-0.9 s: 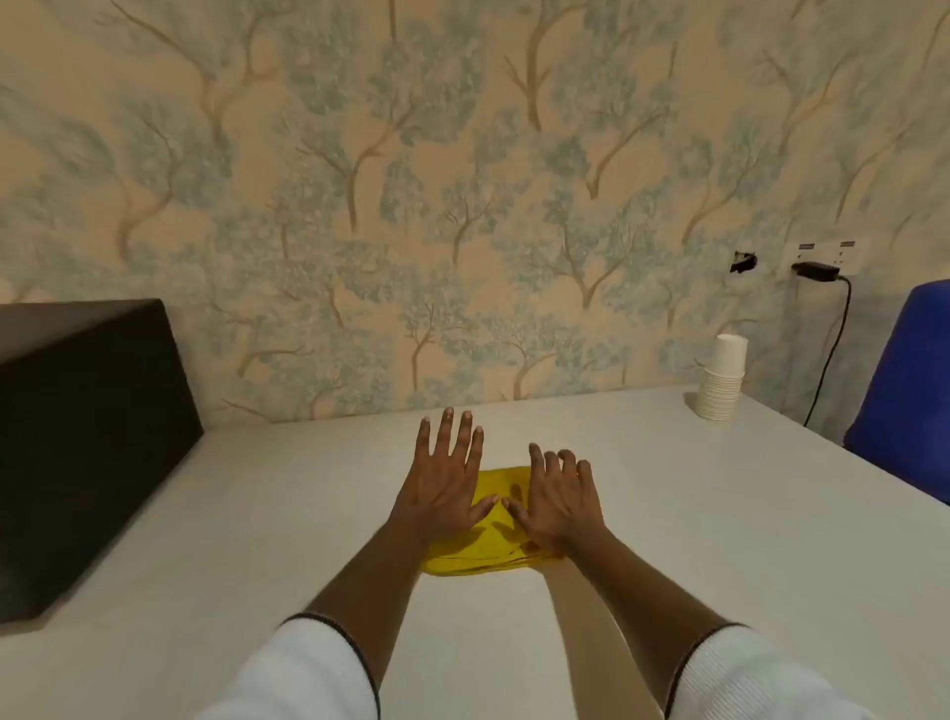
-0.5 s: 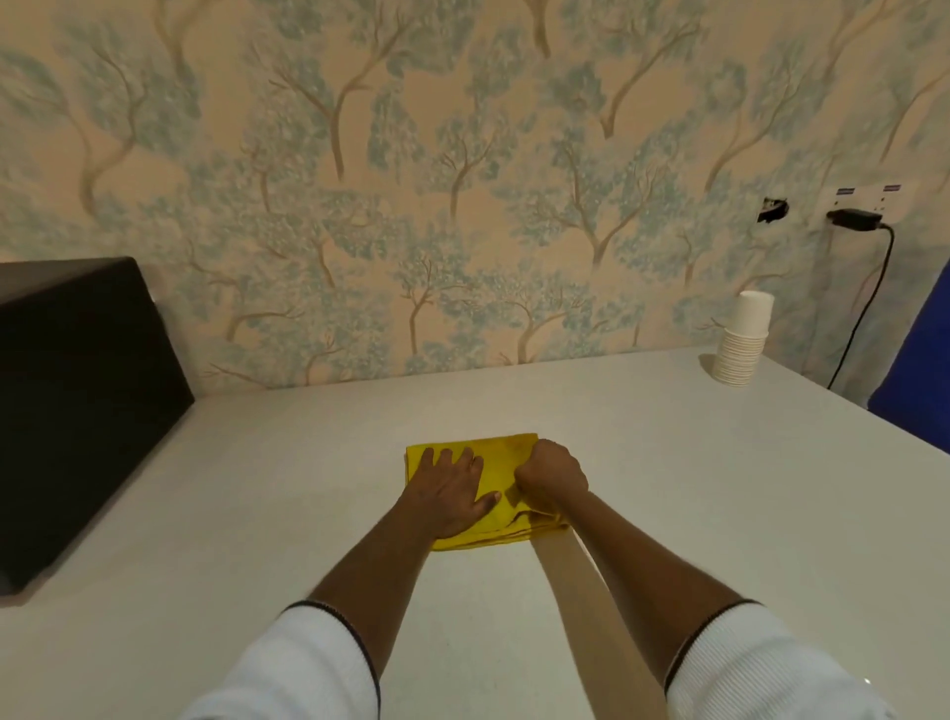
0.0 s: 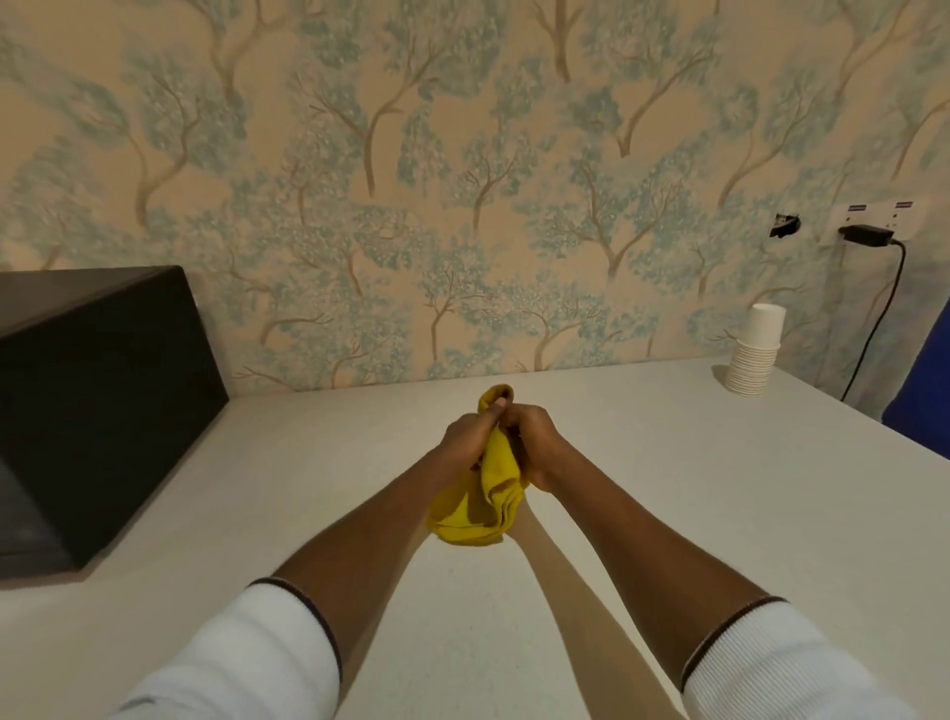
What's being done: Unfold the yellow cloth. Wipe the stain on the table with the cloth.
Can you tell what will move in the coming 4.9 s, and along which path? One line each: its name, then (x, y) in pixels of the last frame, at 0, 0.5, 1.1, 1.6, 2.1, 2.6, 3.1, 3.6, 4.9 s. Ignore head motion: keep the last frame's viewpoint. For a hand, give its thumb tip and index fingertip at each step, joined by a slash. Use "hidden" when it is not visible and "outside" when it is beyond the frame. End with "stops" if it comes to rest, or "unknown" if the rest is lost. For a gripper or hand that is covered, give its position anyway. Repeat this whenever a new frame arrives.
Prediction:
yellow cloth: (487, 478) (416, 465) (251, 461) (200, 655) outside outside outside outside (314, 621)
left hand: (506, 400)/(504, 433) (409, 412)/(425, 419) (214, 436)/(232, 404) (96, 699)/(128, 685) outside outside/(206, 684) outside outside/(331, 695) (313, 617)/(309, 554)
right hand: (499, 423)/(486, 425) (403, 429)/(439, 365) (405, 388)/(410, 390) (340, 673)/(341, 669) (191, 717)/outside outside/(225, 686) outside outside/(349, 697) (324, 599)/(370, 541)

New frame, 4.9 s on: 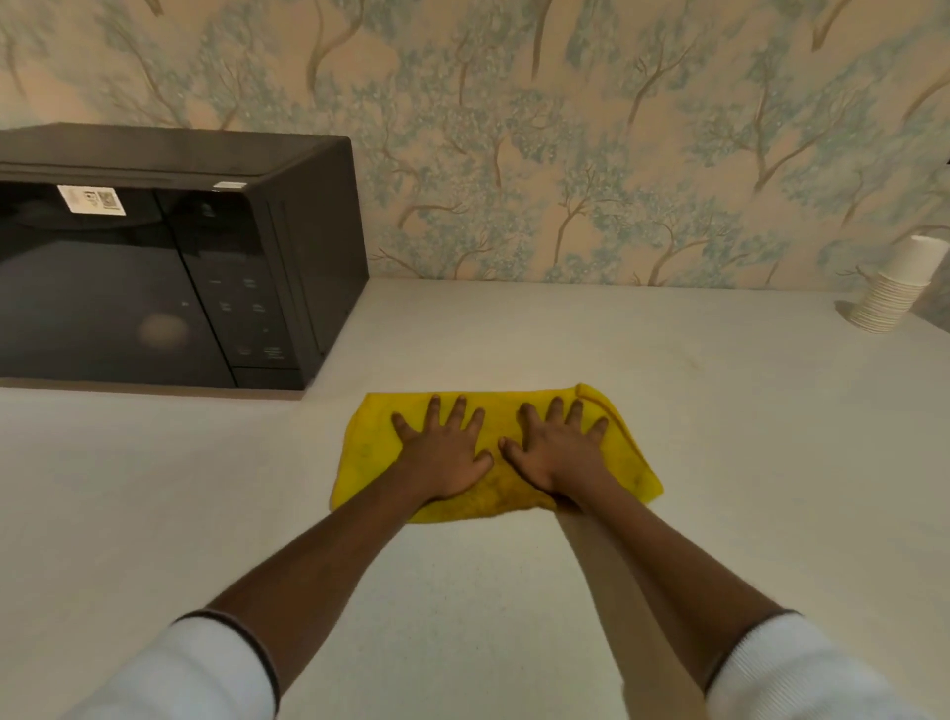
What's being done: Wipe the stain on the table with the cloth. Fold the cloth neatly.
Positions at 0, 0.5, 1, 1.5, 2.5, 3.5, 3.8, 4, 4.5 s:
yellow cloth: (497, 453) (418, 497) (525, 718) (580, 688) (519, 644) (586, 510) (612, 480) (613, 478) (663, 392)
left hand: (493, 450)/(479, 405) (418, 494)/(408, 441) outside/(495, 635) (606, 669)/(557, 568) (520, 552)/(480, 543) (499, 361)/(500, 369) (539, 332)/(534, 342) (562, 378)/(543, 343) (611, 339)/(596, 309)
right hand: (501, 439)/(528, 403) (429, 492)/(452, 443) outside/(563, 617) (607, 657)/(602, 556) (644, 617)/(673, 655) (771, 437)/(736, 470) (734, 420)/(728, 410) (688, 484)/(744, 399) (737, 371)/(755, 309)

